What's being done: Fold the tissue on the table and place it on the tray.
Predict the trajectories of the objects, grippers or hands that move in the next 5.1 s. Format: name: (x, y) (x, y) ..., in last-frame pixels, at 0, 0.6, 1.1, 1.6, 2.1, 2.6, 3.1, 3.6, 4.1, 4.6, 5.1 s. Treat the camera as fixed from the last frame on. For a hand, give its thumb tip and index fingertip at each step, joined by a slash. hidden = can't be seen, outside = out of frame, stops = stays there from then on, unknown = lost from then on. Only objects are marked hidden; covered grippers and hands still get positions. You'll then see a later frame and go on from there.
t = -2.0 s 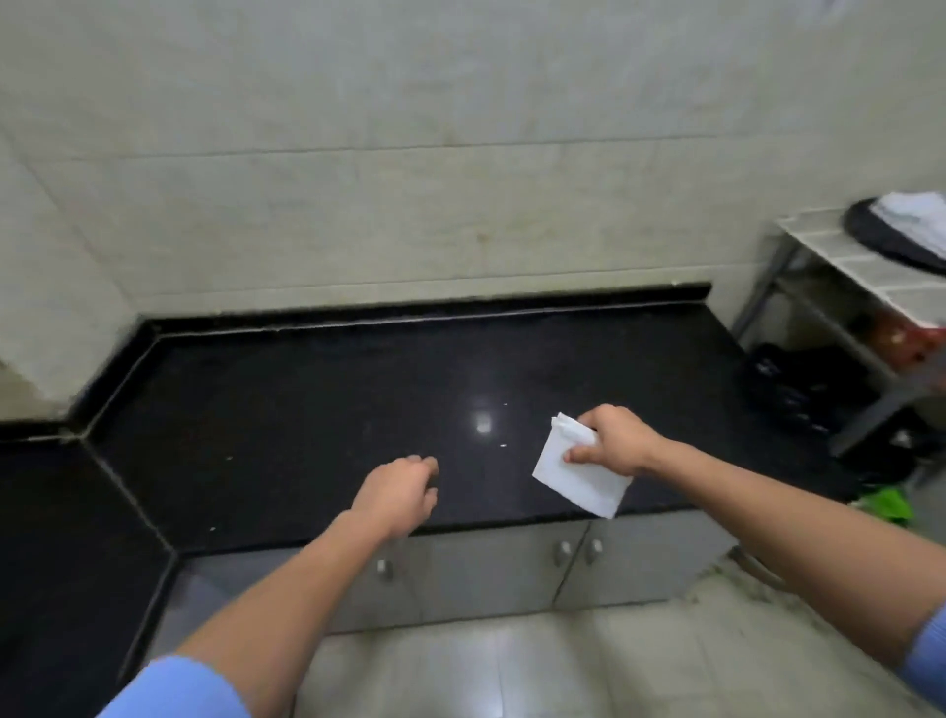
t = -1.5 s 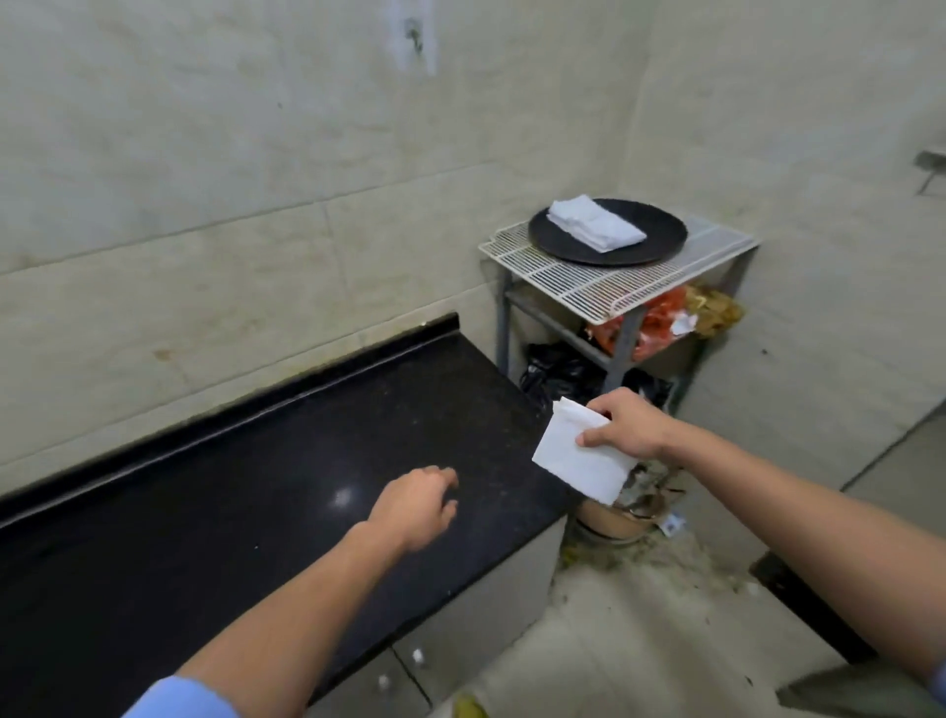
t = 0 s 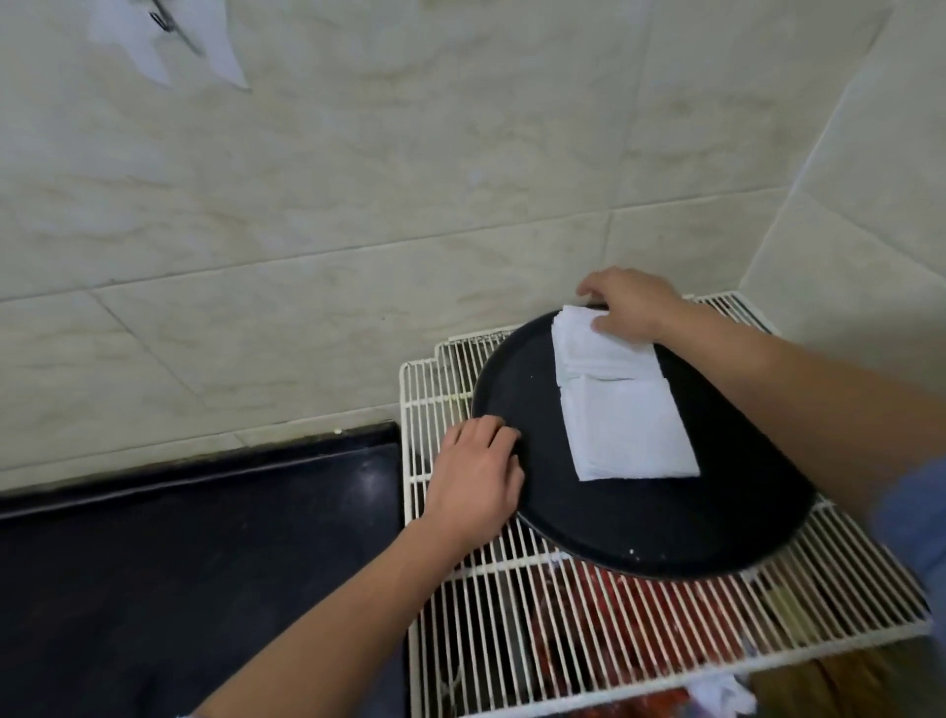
white tissue: (603, 346) (576, 348) (576, 348) hidden hidden hidden hidden hidden hidden hidden hidden
left hand: (518, 454)/(518, 435) (471, 478)/(473, 449) outside unknown
right hand: (598, 320)/(585, 297) (543, 338)/(554, 304) outside outside unknown

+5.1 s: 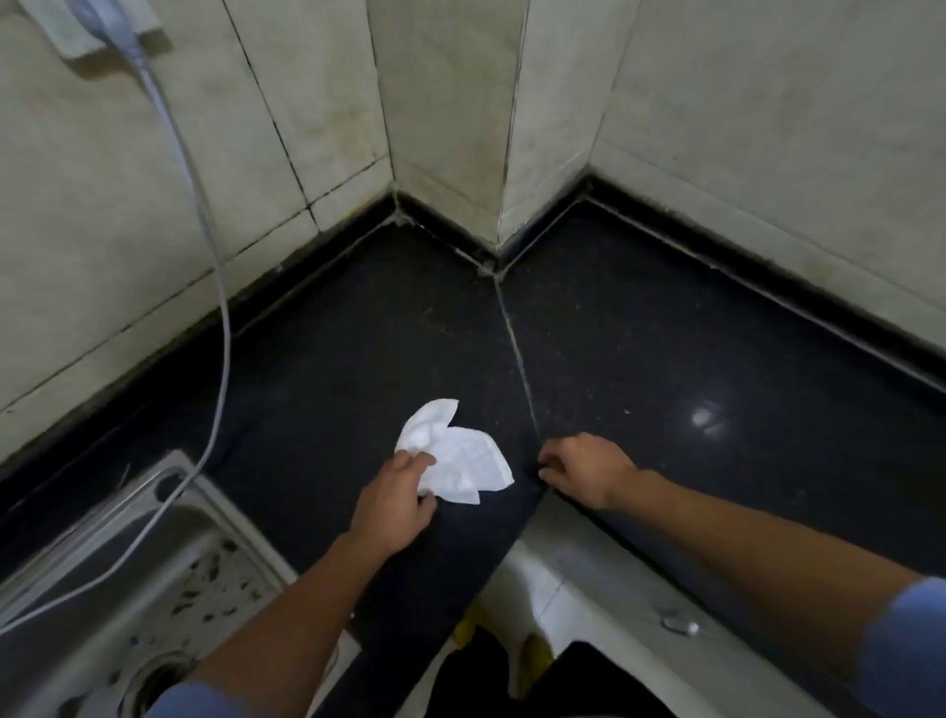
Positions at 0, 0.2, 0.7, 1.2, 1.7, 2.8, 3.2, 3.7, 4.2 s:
white tissue: (454, 453) (449, 454) (465, 435) (467, 436) (467, 408) (447, 441) (437, 463) (432, 460) (442, 470)
left hand: (430, 493)/(433, 461) (419, 477)/(400, 458) (400, 460)/(398, 465) (443, 429)/(421, 423) (405, 429)/(404, 433) (414, 468)/(370, 448) (369, 496)/(355, 471) (375, 481)/(367, 454) (479, 570)/(447, 548)
right hand: (543, 472)/(543, 467) (494, 448)/(499, 441) (513, 430)/(510, 419) (484, 432)/(494, 420) (506, 380)/(510, 382) (508, 449)/(517, 448) (499, 422)/(495, 410) (472, 424)/(453, 398) (565, 532)/(531, 504)

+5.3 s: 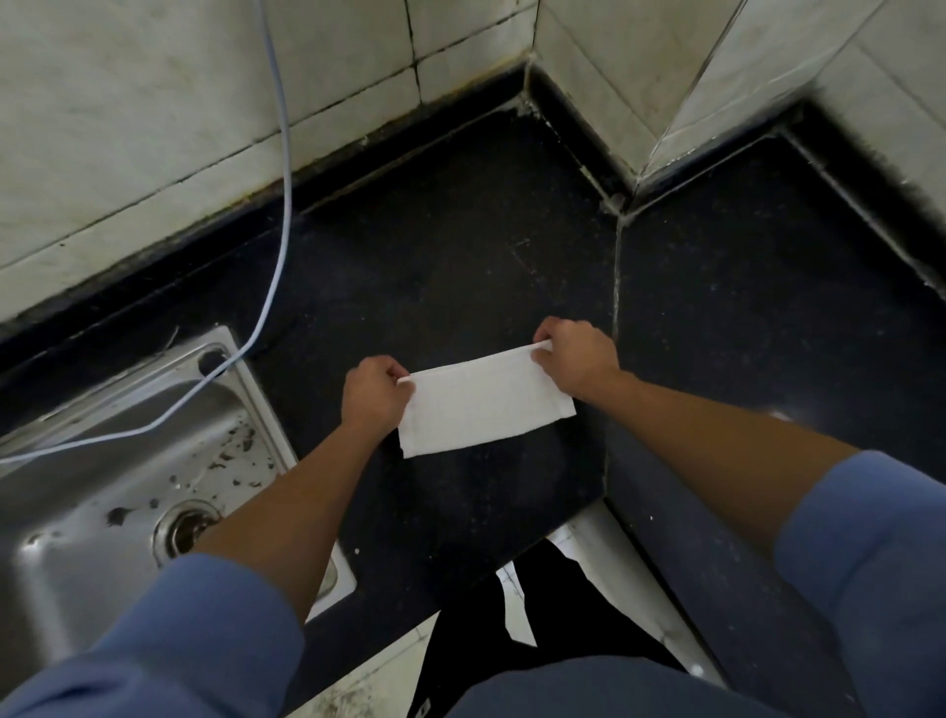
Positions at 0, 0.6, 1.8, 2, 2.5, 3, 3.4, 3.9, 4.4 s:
white tissue: (482, 400) (479, 397) (436, 406) (429, 408) (444, 401) (445, 414) (507, 475) outside outside
left hand: (407, 383)/(406, 383) (418, 444)/(410, 452) (352, 451)/(341, 428) (390, 427)/(385, 398) (423, 431)/(416, 383) (343, 500)/(338, 472) (363, 456)/(364, 426) (725, 669)/(730, 629) outside
right hand: (538, 347)/(539, 341) (552, 418)/(555, 417) (399, 414)/(424, 408) (448, 394)/(447, 376) (479, 418)/(479, 379) (443, 401)/(442, 383) (498, 420)/(511, 398) outside outside

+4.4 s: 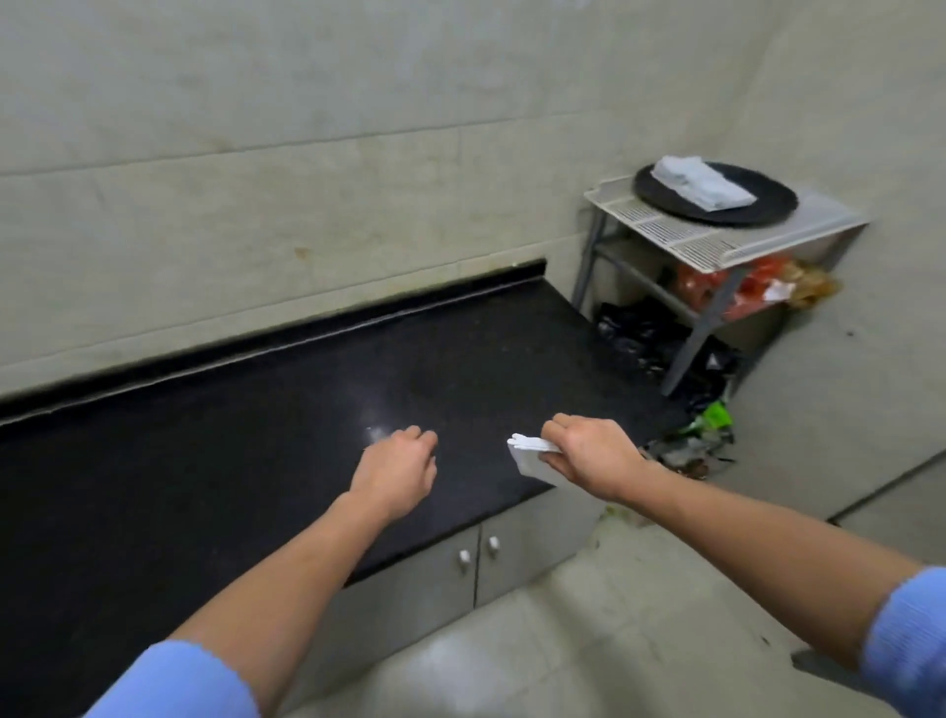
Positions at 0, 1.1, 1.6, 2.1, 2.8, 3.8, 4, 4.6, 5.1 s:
white tissue: (535, 457) (782, 186) (744, 170) (747, 168) (779, 162) hidden hidden hidden hidden
left hand: (434, 453)/(428, 450) (695, 221)/(689, 221) (700, 202)/(695, 201) (694, 213)/(691, 211) (615, 270)/(604, 270) outside outside unknown
right hand: (539, 452)/(549, 440) (796, 165)/(791, 167) (733, 162)/(726, 162) (717, 189)/(701, 179) (655, 211)/(640, 222) outside outside unknown

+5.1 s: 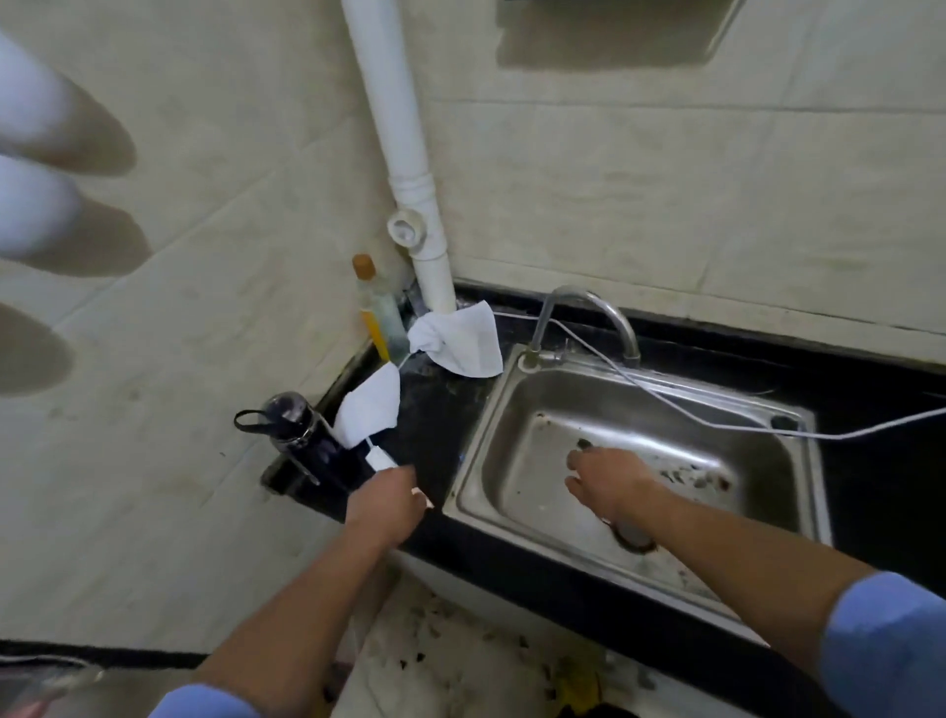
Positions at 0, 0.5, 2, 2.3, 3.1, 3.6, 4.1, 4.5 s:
white tissue: (368, 404) (366, 395) (892, 528) outside outside outside outside outside
left hand: (418, 489)/(411, 482) (398, 403)/(380, 388) (891, 505)/(887, 504) outside outside outside outside outside
right hand: (566, 472)/(576, 465) (528, 442)/(533, 437) outside outside outside outside outside outside

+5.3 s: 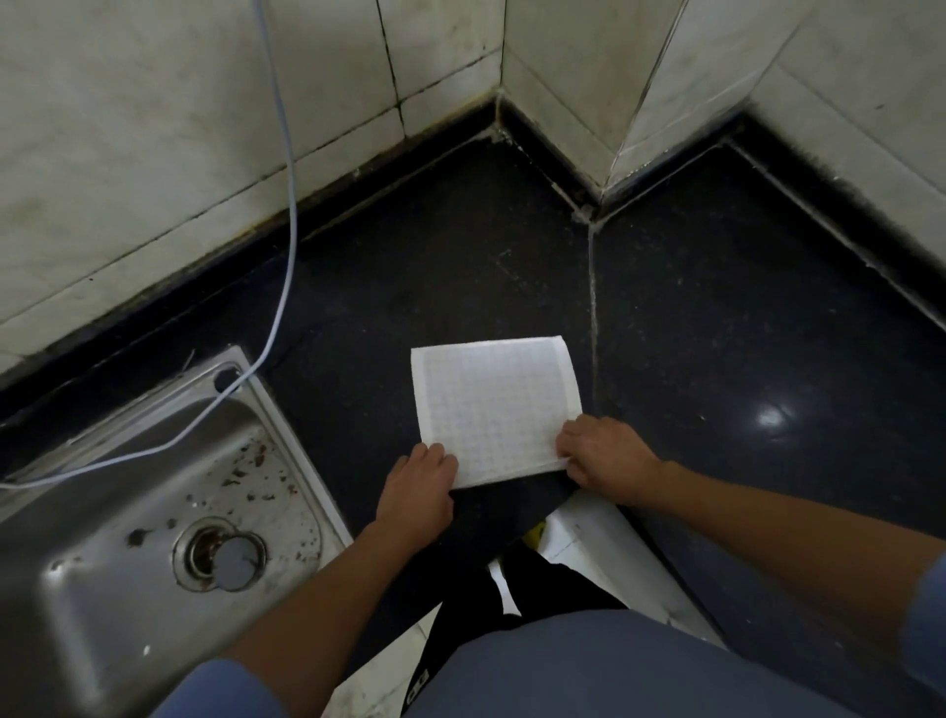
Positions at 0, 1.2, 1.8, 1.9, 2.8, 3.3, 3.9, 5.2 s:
white tissue: (495, 410) (486, 408) (495, 410) (497, 410) (445, 420) (456, 420) (458, 425) outside
left hand: (441, 491)/(446, 481) (439, 441)/(430, 446) (429, 442)/(427, 411) (415, 444)/(412, 414) (416, 436)/(417, 402) (426, 446)/(412, 397) (352, 503)/(338, 467) outside
right hand: (573, 464)/(574, 462) (532, 419)/(533, 421) (559, 391)/(568, 388) (556, 389)/(566, 388) (470, 414)/(461, 388) (478, 429)/(478, 378) (450, 416)/(452, 406) outside

